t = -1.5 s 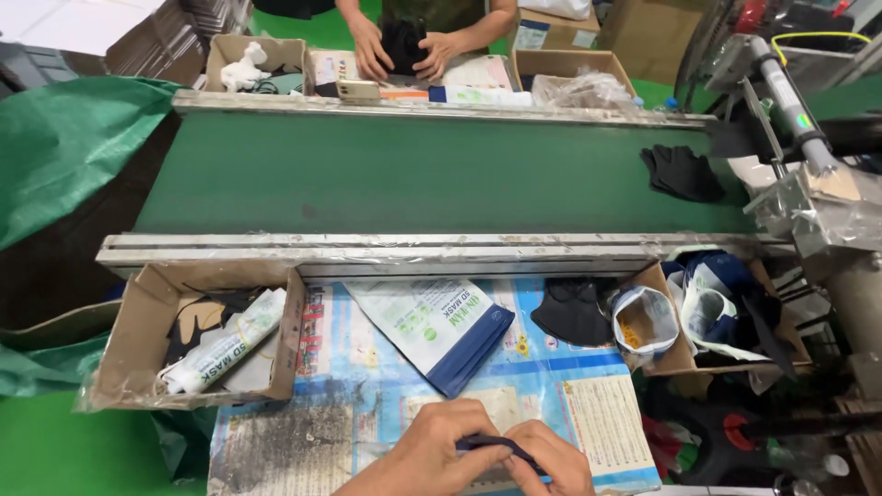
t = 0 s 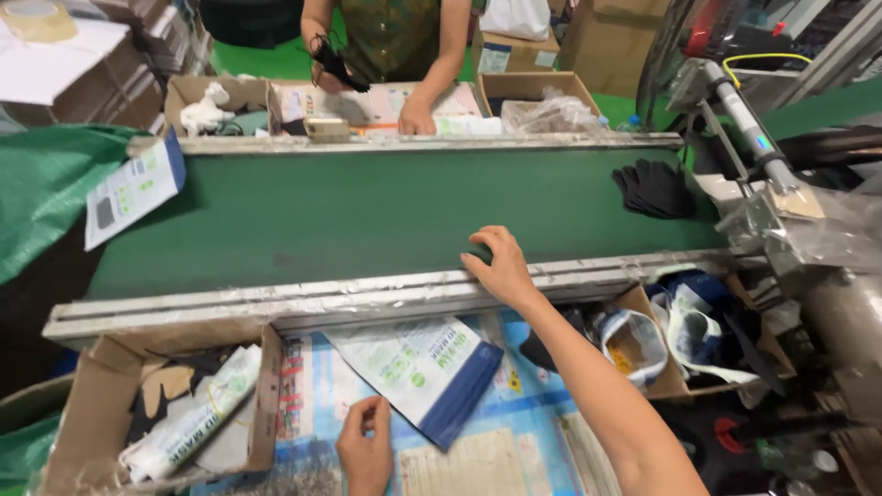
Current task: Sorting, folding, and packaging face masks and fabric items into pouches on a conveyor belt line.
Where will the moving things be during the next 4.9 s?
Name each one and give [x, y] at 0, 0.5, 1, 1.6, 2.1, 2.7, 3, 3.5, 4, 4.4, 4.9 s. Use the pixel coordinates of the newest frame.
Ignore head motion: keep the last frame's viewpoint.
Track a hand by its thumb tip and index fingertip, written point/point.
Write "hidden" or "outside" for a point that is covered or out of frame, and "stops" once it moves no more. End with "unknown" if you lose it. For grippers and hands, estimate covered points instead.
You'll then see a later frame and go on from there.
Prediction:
bunch of black face masks: [655, 189] [655, 189] [655, 189] [574, 182] [520, 193] outside [555, 469] outside outside [563, 425] [549, 436]
left hand: [384, 406]/[379, 403] [389, 408]/[385, 407] [391, 406]/[385, 403] [386, 419]/[378, 419] [390, 415]/[381, 411] outside/[430, 460] outside/[438, 471] outside outside [460, 413]/[457, 397] [453, 415]/[453, 399]
right hand: [465, 262]/[472, 248] [462, 255]/[474, 232] [462, 254]/[474, 231] [520, 221]/[548, 177] [530, 222]/[529, 199] [475, 484]/[468, 441] [464, 490]/[455, 461] outside/[480, 490] outside/[484, 494] [539, 429]/[527, 422] [513, 447]/[507, 430]

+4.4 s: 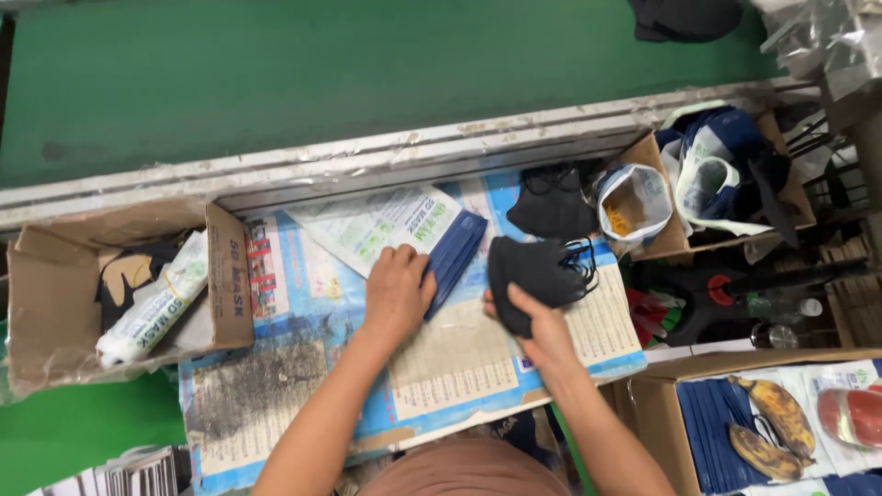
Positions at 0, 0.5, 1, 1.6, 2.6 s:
bunch of black face masks: [533, 278] [518, 290] [511, 333] hidden hidden
white and blue mask pouch: [397, 241] [387, 242] [390, 256] [435, 324] [485, 387]
left hand: [430, 273]/[426, 258] [422, 275]/[421, 260] [434, 308]/[428, 304] [480, 384]/[473, 361] [499, 374]/[497, 363]
right hand: [514, 284]/[503, 277] [486, 302]/[481, 286] [459, 330]/[458, 309] [477, 382]/[466, 336] [503, 383]/[502, 366]

